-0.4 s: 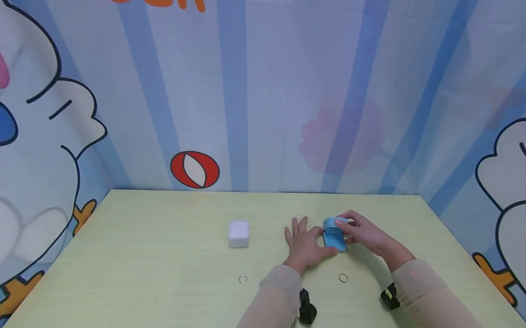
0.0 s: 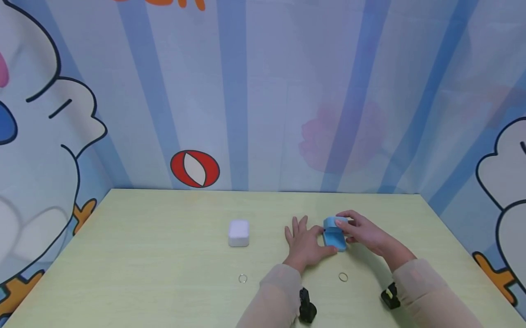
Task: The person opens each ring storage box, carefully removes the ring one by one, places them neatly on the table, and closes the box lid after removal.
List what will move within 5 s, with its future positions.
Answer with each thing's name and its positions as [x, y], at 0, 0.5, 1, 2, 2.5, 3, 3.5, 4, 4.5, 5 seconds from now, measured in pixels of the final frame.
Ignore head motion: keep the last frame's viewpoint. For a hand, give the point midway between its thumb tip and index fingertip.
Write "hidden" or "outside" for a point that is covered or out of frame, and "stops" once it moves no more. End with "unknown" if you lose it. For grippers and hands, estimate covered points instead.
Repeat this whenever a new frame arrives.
right hand: [329, 214] [329, 216] [329, 216] [329, 218] [331, 219] [330, 219] [329, 221] [329, 223] stops

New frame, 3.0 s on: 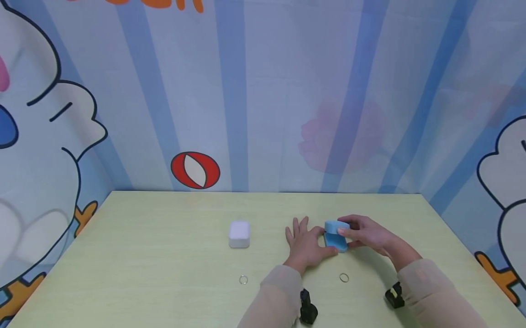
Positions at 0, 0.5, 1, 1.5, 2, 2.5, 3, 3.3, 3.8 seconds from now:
right hand: [331, 220] [330, 221] [330, 224] [330, 225] [330, 227] [330, 228] [329, 230] stops

